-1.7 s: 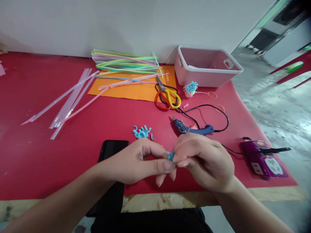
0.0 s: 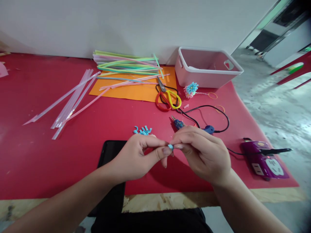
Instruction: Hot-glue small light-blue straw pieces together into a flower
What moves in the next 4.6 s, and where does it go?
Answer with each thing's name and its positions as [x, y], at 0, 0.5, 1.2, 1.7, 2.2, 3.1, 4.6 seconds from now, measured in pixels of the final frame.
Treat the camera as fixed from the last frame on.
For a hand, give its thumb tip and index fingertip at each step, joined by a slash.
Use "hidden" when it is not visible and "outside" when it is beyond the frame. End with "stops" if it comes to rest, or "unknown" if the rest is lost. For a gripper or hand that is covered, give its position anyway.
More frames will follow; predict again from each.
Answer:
light-blue straw flower on a wire stem: [171, 147] [173, 143] [174, 153] [172, 150] [170, 144] [170, 151] [171, 146]
left hand: [174, 150]/[164, 170] [168, 146]/[170, 154] [173, 154]/[167, 171] [177, 151]/[171, 166] [171, 142]/[166, 160] [175, 145]/[168, 162] [175, 143]/[165, 164]
right hand: [177, 143]/[172, 148] [169, 152]/[170, 142] [174, 147]/[173, 150] [174, 147]/[172, 150] [172, 138]/[172, 147] [169, 145]/[171, 150] [168, 137]/[171, 148]

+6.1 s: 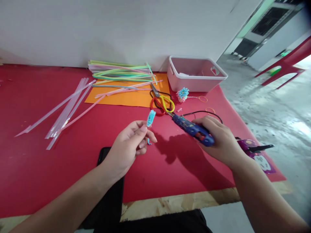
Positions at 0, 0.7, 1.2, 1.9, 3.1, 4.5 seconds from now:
light-blue straw flower on a wire stem: [151, 118] [151, 126] [154, 128] [152, 128] [154, 129] [154, 131]
dark blue hot glue gun: [192, 129] [189, 144] [191, 148] [191, 147] [191, 149] [197, 152]
left hand: [151, 127]/[148, 130] [153, 132]/[146, 140] [154, 134]/[148, 142] [154, 135]/[149, 142] [153, 137]/[148, 144] [152, 141]/[148, 146]
right hand: [197, 136]/[190, 127] [185, 147]/[181, 140] [186, 147]/[184, 146] [186, 148]/[182, 142] [188, 150]/[188, 148] [194, 148]/[185, 142]

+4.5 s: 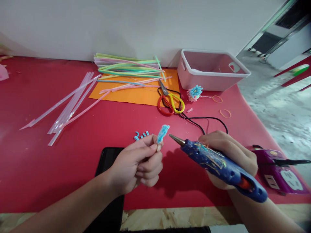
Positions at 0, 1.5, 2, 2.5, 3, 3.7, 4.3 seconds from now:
light-blue straw flower on a wire stem: [162, 134] [160, 133] [164, 136] [164, 138] [171, 139] [160, 131] [150, 121]
dark blue hot glue gun: [219, 166] [211, 168] [214, 168] [215, 169] [212, 168] [211, 159] [188, 144]
left hand: [159, 146]/[156, 151] [156, 146]/[154, 150] [159, 147]/[157, 154] [165, 152]/[159, 158] [165, 148]/[163, 149] [158, 140]/[151, 144] [153, 132]/[147, 136]
right hand: [212, 159]/[200, 149] [203, 157]/[194, 151] [204, 155]/[195, 150] [203, 158]/[194, 151] [202, 155]/[193, 151] [202, 151]/[198, 145] [184, 143]/[175, 141]

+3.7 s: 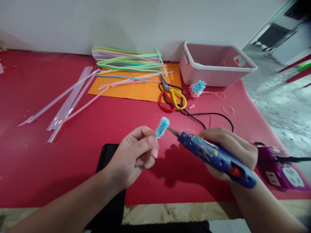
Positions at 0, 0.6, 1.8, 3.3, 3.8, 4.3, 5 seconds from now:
light-blue straw flower on a wire stem: [162, 127] [151, 117] [159, 126] [170, 139] [170, 136] [169, 136] [171, 138]
dark blue hot glue gun: [214, 156] [190, 142] [192, 149] stops
small light-blue straw piece: hidden hidden [180, 132] [184, 138] [186, 135] [175, 141] [175, 140]
left hand: [161, 137]/[152, 140] [155, 128]/[149, 132] [159, 133]/[151, 143] [170, 148]/[156, 143] [172, 147]/[162, 143] [171, 145]/[161, 144] [172, 147]/[162, 147]
right hand: [204, 149]/[200, 142] [186, 139]/[177, 137] [185, 132]/[182, 130] [189, 138]/[188, 137] [190, 135]/[189, 133] [181, 142]/[182, 142] [178, 142]/[176, 144]

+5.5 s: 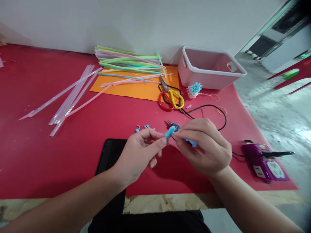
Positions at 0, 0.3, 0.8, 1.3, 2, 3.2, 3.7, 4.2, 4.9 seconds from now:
light-blue straw flower on a wire stem: [170, 132] [170, 132] [171, 134] [168, 130] [140, 101] [151, 114] [149, 115] [161, 123] [155, 121]
small light-blue straw piece: hidden hidden hidden hidden hidden hidden [165, 139] [175, 135] hidden
left hand: [172, 138]/[164, 142] [171, 139]/[164, 143] [171, 140]/[166, 146] [172, 135]/[163, 142] [142, 107]/[141, 112] [152, 122]/[151, 124] [155, 124]/[149, 129] [166, 131]/[160, 134] [160, 130]/[156, 131]
right hand: [177, 135]/[175, 137] [178, 135]/[176, 138] [177, 137]/[177, 140] [186, 138]/[182, 127] [182, 131]/[179, 140] [161, 137]/[152, 132] [165, 139]/[159, 136] [177, 130]/[174, 128] [176, 136]/[174, 142]

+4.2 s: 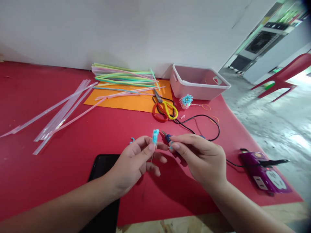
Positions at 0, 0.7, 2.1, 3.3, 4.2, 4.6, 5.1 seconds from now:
light-blue straw flower on a wire stem: [155, 137] [149, 135] [150, 135] [164, 148] [164, 148] [165, 149] [162, 145]
left hand: [161, 146]/[156, 148] [154, 144]/[151, 145] [154, 142]/[152, 144] [168, 154]/[160, 160] [169, 156]/[160, 163] [170, 157]/[160, 163] [166, 153]/[155, 161]
right hand: [173, 143]/[170, 141] [172, 150]/[170, 157] [171, 148]/[171, 149] [169, 150]/[170, 153] [174, 150]/[168, 153] [174, 151]/[170, 155] [177, 155]/[174, 152]

